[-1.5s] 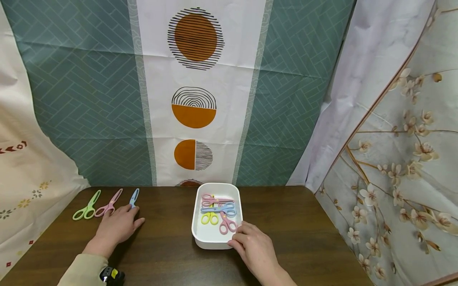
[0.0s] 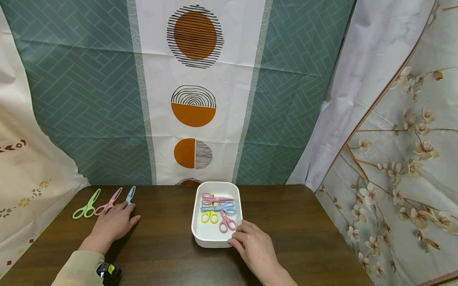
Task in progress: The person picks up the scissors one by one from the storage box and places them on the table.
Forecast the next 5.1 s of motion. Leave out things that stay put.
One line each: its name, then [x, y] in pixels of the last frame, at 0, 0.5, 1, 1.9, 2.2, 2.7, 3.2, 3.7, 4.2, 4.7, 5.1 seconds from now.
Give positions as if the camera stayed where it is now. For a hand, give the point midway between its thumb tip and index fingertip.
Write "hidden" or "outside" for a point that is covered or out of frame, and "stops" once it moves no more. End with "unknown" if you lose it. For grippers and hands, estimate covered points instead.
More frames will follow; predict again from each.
left hand: [133, 212] [133, 213] [133, 211] [145, 210] [151, 211] [162, 212] [172, 215] [184, 218] [196, 221] [206, 222] [210, 221]

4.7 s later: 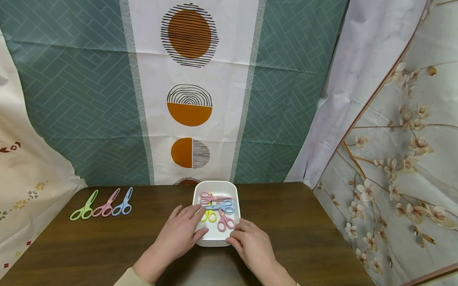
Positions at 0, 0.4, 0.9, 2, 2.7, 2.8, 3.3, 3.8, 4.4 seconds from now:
left hand: [204, 221] [208, 221] [211, 221] [210, 226] [212, 220] [212, 218] [212, 212] stops

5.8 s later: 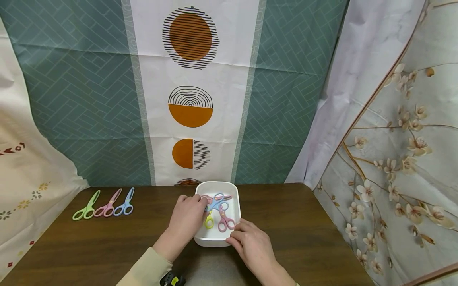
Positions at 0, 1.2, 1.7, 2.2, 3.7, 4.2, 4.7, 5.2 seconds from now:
light blue scissors: [213, 205] [200, 215] [192, 220] [187, 226] [170, 238] [169, 242] [167, 240] [177, 240]
left hand: [204, 211] [190, 223] [182, 229] [176, 232] [161, 242] [161, 241] [162, 235] [178, 242]

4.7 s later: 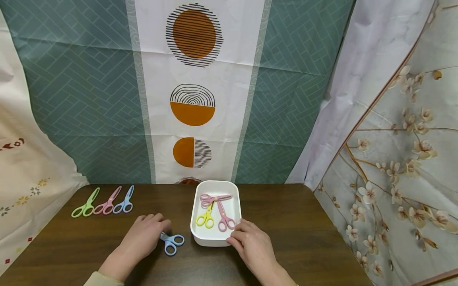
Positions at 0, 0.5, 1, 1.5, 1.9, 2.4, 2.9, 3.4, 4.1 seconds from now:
light blue scissors: [167, 239] [177, 239] [163, 236] [163, 234] [163, 230] [163, 226] [163, 224] [160, 222] [156, 213]
left hand: [162, 234] [178, 241] [183, 252] [178, 254] [174, 253] [173, 248] [174, 246] [171, 243] [165, 231]

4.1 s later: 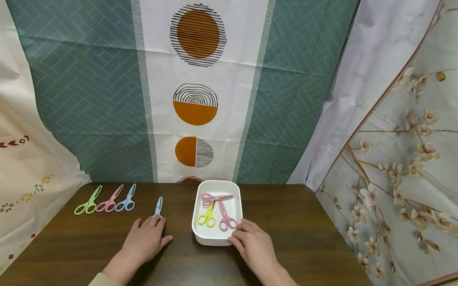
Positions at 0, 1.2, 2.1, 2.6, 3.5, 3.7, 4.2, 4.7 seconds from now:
light blue scissors: [158, 211] [152, 199] [148, 195] stops
left hand: [166, 230] [161, 216] [157, 210] [156, 210] [153, 210] [153, 210] [156, 205] [165, 205]

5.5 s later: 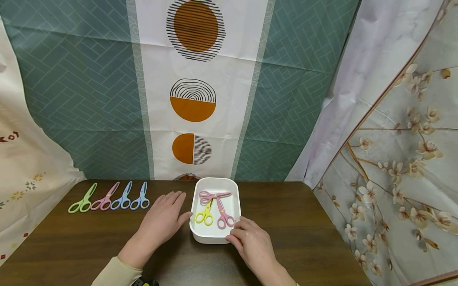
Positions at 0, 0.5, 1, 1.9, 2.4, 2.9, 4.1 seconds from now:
left hand: [185, 206] [198, 212] [210, 210] [212, 205] [212, 202] [208, 205] [211, 206]

